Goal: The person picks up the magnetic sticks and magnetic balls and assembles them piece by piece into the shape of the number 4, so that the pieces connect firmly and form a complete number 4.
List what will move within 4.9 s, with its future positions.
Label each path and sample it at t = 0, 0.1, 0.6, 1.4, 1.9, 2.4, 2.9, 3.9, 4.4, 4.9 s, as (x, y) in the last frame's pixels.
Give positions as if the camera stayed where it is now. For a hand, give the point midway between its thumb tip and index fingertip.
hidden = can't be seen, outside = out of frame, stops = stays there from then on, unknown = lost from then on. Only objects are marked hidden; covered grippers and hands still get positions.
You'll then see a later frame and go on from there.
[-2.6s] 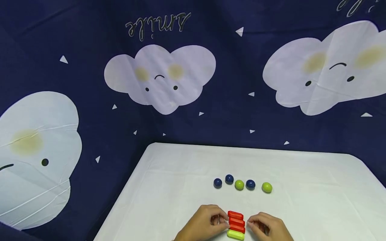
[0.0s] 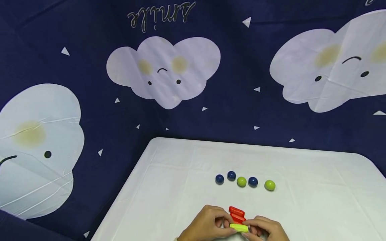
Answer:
yellow-green magnetic stick: (239, 228) (239, 228) (240, 226) (242, 212) (243, 203) (242, 203) (242, 203) (245, 200) (241, 198) (240, 199)
blue magnetic ball: (220, 179) (220, 179) (220, 179) (220, 179) (220, 179) (220, 179) (220, 178) (229, 194) stops
left hand: (235, 229) (235, 229) (236, 227) (215, 192) (217, 183) (220, 182) (221, 179) (231, 195) stops
right hand: (244, 230) (244, 230) (244, 228) (245, 213) (247, 203) (246, 204) (246, 205) (248, 200) (245, 199) (244, 200)

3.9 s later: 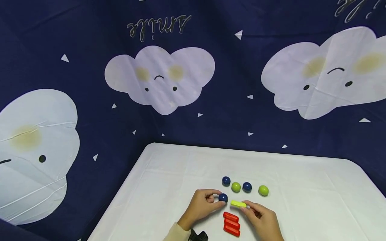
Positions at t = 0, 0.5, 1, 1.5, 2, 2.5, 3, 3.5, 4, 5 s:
blue magnetic ball: (223, 198) (223, 199) (221, 201) (222, 200) (222, 200) (222, 201) (222, 201) (220, 202) (220, 201) (220, 205)
green magnetic ball: (264, 191) (264, 191) (264, 191) (264, 191) (263, 190) (262, 189) (260, 196) (251, 204) (247, 206) (246, 206)
left hand: (225, 200) (226, 201) (226, 202) (226, 201) (226, 202) (226, 202) (226, 202) (225, 202) (225, 202) (227, 216)
right hand: (242, 205) (239, 204) (239, 205) (244, 200) (267, 189) (263, 190) (262, 198) (251, 206) (247, 209) (248, 209)

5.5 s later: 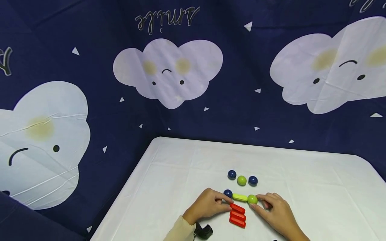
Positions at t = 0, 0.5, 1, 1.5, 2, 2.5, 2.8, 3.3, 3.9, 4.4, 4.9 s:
red magnetic stick: (238, 208) (237, 207) (217, 181) (224, 186) stops
blue magnetic ball: (232, 175) (232, 175) (232, 175) (232, 175) (232, 175) (232, 175) (232, 174) (227, 174) (227, 179) (223, 177) (224, 178)
left hand: (234, 207) (233, 206) (218, 178) (224, 182) (227, 183) (226, 179) (230, 172) (230, 175) (228, 180) (225, 178) (224, 191)

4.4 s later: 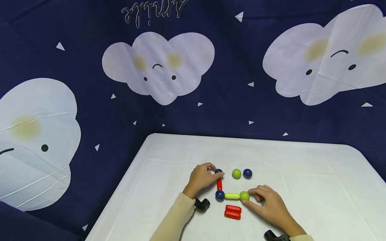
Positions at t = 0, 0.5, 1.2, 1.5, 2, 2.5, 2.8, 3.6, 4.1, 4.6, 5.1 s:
red magnetic stick: (232, 215) (232, 215) (232, 215) (232, 215) (232, 215) (233, 215) (232, 215) (241, 185) (244, 178) (243, 184) (241, 185)
left hand: (220, 173) (220, 187) (220, 185) (222, 188) (228, 215) (228, 217) (228, 216) (237, 189) (241, 185) (231, 198) (233, 192)
right hand: (246, 199) (246, 200) (246, 200) (246, 199) (246, 200) (245, 201) (245, 202) (251, 187) (245, 180) (243, 185) (242, 186)

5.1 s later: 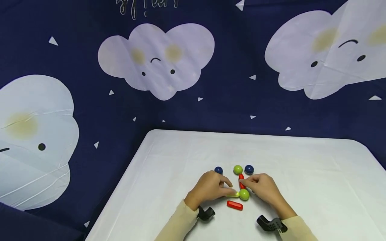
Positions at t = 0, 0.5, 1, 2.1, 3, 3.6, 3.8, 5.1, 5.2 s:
red magnetic stick: (235, 205) (235, 205) (235, 205) (235, 205) (235, 205) (234, 205) (234, 205) (244, 206) (244, 206)
blue magnetic ball: (249, 170) (249, 170) (249, 170) (249, 170) (249, 170) (247, 168) (249, 170) (257, 204) (257, 207)
left hand: (234, 189) (238, 169) (239, 172) (222, 192) (225, 201) (230, 206) (230, 209) (238, 208) (231, 199)
right hand: (243, 183) (243, 184) (242, 185) (242, 183) (256, 168) (248, 170) (250, 171) (258, 207) (257, 210)

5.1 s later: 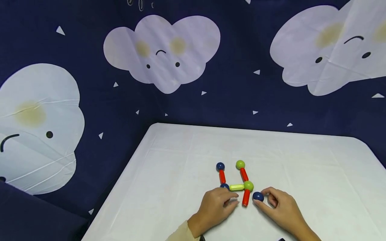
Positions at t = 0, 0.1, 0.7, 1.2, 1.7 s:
yellow-green magnetic stick: (237, 187) (237, 187) (237, 187) (233, 184) (231, 182)
red magnetic stick: (222, 177) (222, 177) (222, 177) (219, 172) (221, 169)
blue magnetic ball: (225, 186) (225, 186) (223, 186) (221, 184) (219, 180)
blue magnetic ball: (258, 197) (258, 199) (241, 211) (251, 210) (246, 209)
left hand: (240, 200) (233, 192) (229, 187) (226, 184) (224, 179)
right hand: (259, 200) (258, 203) (241, 215) (249, 211) (247, 211)

